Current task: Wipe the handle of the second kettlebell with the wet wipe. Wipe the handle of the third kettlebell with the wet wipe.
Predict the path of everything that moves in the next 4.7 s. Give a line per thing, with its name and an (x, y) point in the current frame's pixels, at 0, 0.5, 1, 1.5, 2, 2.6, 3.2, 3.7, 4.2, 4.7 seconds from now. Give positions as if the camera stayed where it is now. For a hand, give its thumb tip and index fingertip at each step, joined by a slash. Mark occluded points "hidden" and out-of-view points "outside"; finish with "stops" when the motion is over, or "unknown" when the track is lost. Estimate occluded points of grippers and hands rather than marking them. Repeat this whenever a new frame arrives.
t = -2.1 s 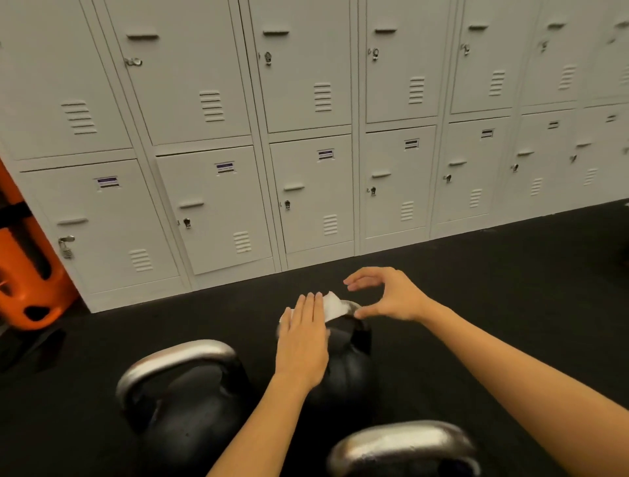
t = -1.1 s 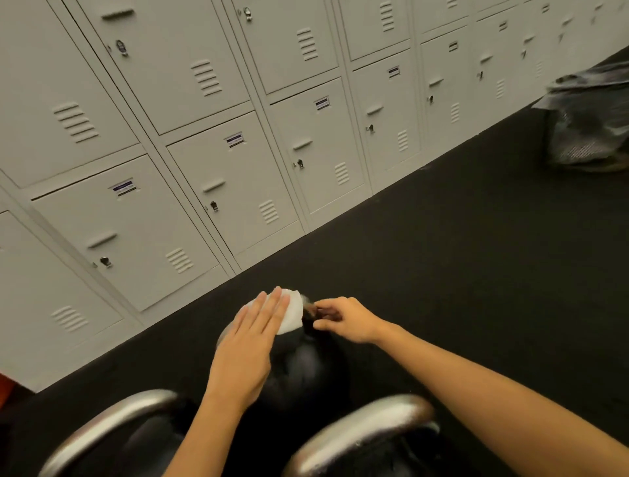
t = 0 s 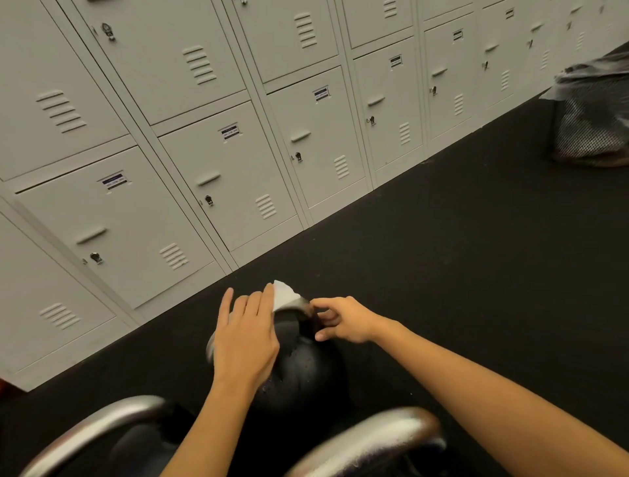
white wet wipe: (282, 295) (311, 303) (308, 303) (294, 307) (293, 313) (303, 304) (306, 302) (274, 302) (127, 470) outside
left hand: (263, 324)/(268, 294) (299, 316)/(300, 303) (299, 322)/(304, 301) (269, 342)/(312, 304) (267, 340)/(303, 310) (292, 321)/(304, 297) (305, 311)/(305, 306) (256, 306)/(271, 284) (78, 469)/(122, 435) outside
right hand: (320, 338)/(304, 310) (319, 334)/(309, 318) (319, 335)/(306, 319) (319, 334)/(307, 316) (317, 335)/(307, 317) (320, 336)/(310, 318) (319, 334)/(310, 319) (307, 304)/(310, 292) (151, 425)/(165, 385) outside

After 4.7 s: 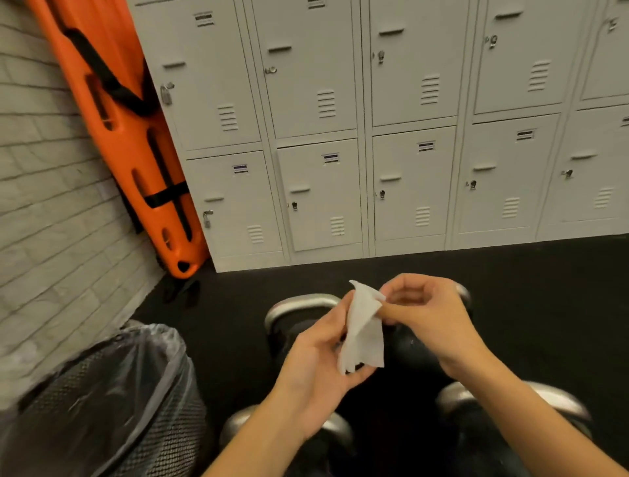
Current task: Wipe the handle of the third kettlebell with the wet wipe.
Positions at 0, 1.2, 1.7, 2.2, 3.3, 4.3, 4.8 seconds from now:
white wet wipe: (363, 329) (333, 352) (306, 352) (271, 374) (225, 449) (238, 436) (223, 431)
left hand: (345, 307)/(369, 299) (295, 321)/(304, 319) (311, 326)/(295, 300) (256, 353)/(251, 333) (219, 441)/(240, 423) (219, 442)/(242, 423) (219, 444)/(243, 430)
right hand: (370, 306)/(375, 300) (341, 302)/(349, 299) (321, 303)/(300, 299) (280, 342)/(257, 347) outside/(227, 461) outside/(234, 451) (224, 434)/(203, 428)

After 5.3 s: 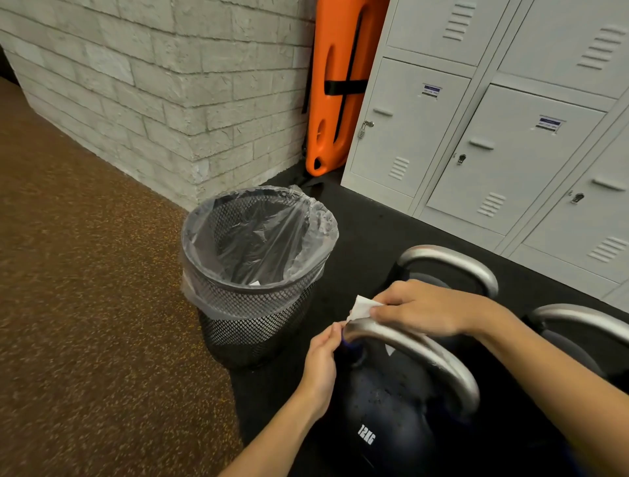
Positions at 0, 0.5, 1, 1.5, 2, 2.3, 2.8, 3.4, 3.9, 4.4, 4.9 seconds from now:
white wet wipe: (364, 311) (348, 327) (386, 334) (362, 335) (368, 333) (369, 334) (360, 314) (363, 320) (358, 312) (417, 340) (453, 363)
left hand: (337, 324)/(362, 336) (338, 333)/(361, 330) (338, 326)/(360, 332) (341, 327)/(355, 332) (344, 331)/(368, 331) (342, 330)/(364, 333) (337, 321)/(356, 328) (340, 324)/(364, 327) (435, 397)/(438, 312) (456, 391)/(483, 361) (440, 382)/(466, 345)
right hand: (365, 309)/(374, 335) (355, 329)/(348, 343) (402, 367)/(367, 321) (380, 371)/(358, 340) (377, 401)/(361, 350) (376, 408)/(362, 361) (367, 313)/(374, 338) (368, 322)/(357, 334) (415, 345)/(411, 335) (437, 424)/(443, 401) (442, 416)/(448, 404)

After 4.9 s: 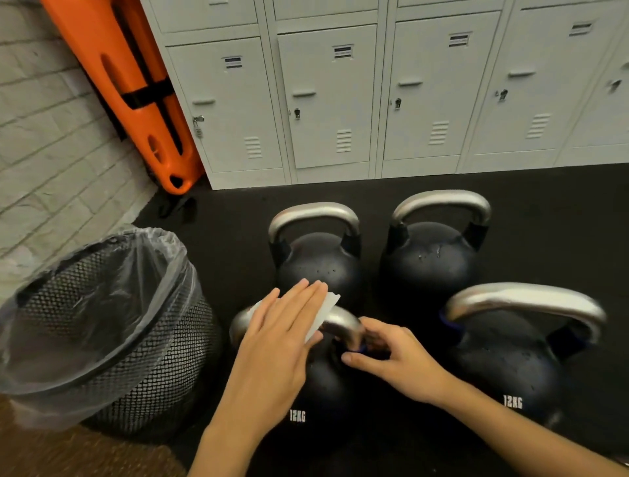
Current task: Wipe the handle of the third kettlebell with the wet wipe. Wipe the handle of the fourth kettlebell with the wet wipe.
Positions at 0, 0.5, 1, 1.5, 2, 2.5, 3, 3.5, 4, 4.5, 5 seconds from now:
white wet wipe: (321, 311) (328, 311) (306, 311) (313, 311) (307, 313) (288, 310) (298, 316) (341, 331) (424, 381) (517, 329) (591, 250)
left hand: (317, 334)/(325, 288) (325, 333)/(339, 297) (357, 345)/(360, 312) (353, 351)/(361, 318) (304, 321)/(316, 293) (286, 319)/(291, 296) (349, 337)/(348, 305) (393, 374)/(393, 337) (393, 322)/(408, 305) (492, 309)/(485, 285) (576, 241)/(581, 241)
right hand: (342, 357)/(344, 343) (345, 356)/(341, 337) (349, 355)/(343, 335) (354, 361)/(347, 333) (352, 365)/(346, 335) (354, 364)/(347, 333) (356, 362)/(348, 332) (377, 364)/(364, 333) (394, 365)/(374, 332) (542, 290)/(491, 286) outside

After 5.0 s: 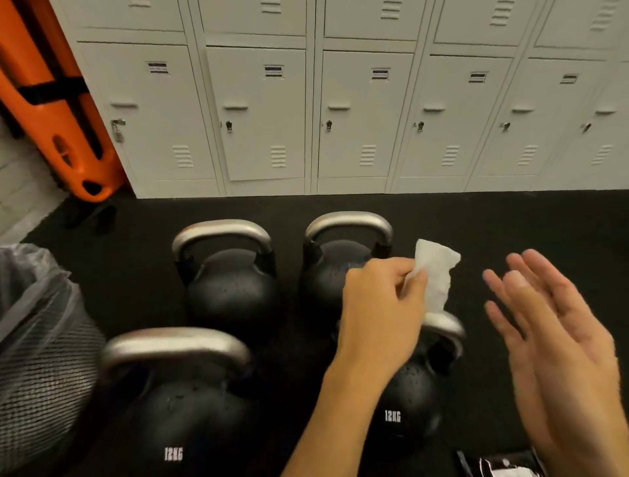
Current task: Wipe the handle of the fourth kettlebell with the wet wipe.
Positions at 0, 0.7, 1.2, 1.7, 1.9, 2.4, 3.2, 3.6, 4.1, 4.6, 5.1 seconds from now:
white wet wipe: (433, 274) (375, 324) (367, 326) (346, 336) (353, 334) (347, 337) (349, 309) (318, 325) (386, 319) (343, 332) (370, 350)
left hand: (421, 267)/(428, 266) (337, 304)/(346, 283) (329, 321)/(357, 329) (327, 322)/(351, 322) (325, 323)/(351, 324) (327, 325)/(349, 323) (323, 326)/(349, 332) (329, 335)/(347, 339) (323, 326)/(349, 328) (326, 325)/(347, 331) (323, 327)/(348, 338)
right hand: (515, 280)/(525, 243) (371, 326)/(361, 288) (358, 342)/(345, 302) (337, 356)/(329, 332) (346, 364)/(328, 336) (337, 360)/(326, 336) (348, 313)/(357, 323) (315, 321)/(343, 330) (387, 327)/(357, 299) (335, 343)/(334, 333) (387, 389)/(353, 334)

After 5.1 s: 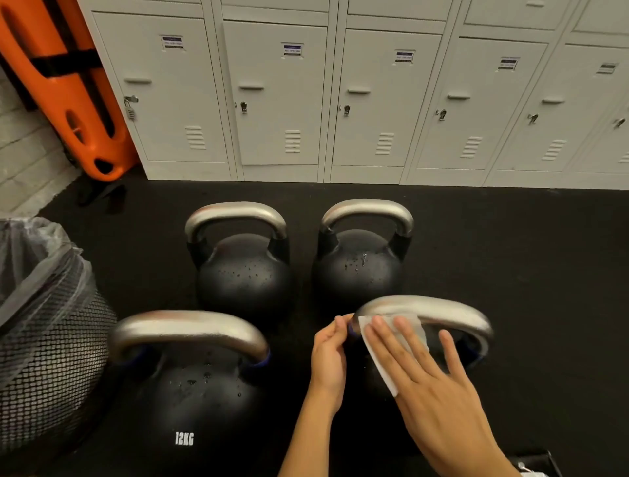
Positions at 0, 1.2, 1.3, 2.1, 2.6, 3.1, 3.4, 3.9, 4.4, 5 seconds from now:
white wet wipe: (390, 344) (355, 332) (356, 321) (348, 304) (370, 312) (417, 321) (413, 292) (466, 320) (482, 323) (473, 317)
left hand: (340, 318)/(365, 330) (342, 319)/(368, 313) (344, 320)/(366, 312) (345, 320)/(368, 322) (343, 319)/(352, 306) (380, 318)/(385, 272) (431, 348)/(483, 283) (440, 326)/(454, 297) (451, 336)/(454, 316) (499, 356)/(483, 331)
right hand: (407, 385)/(373, 327) (366, 361)/(346, 315) (360, 350)/(348, 315) (341, 302)/(365, 324) (383, 327)/(371, 319) (430, 342)/(404, 285) (437, 335)/(412, 297) (521, 347)/(517, 336) (463, 357)/(465, 341) (468, 373)/(479, 375)

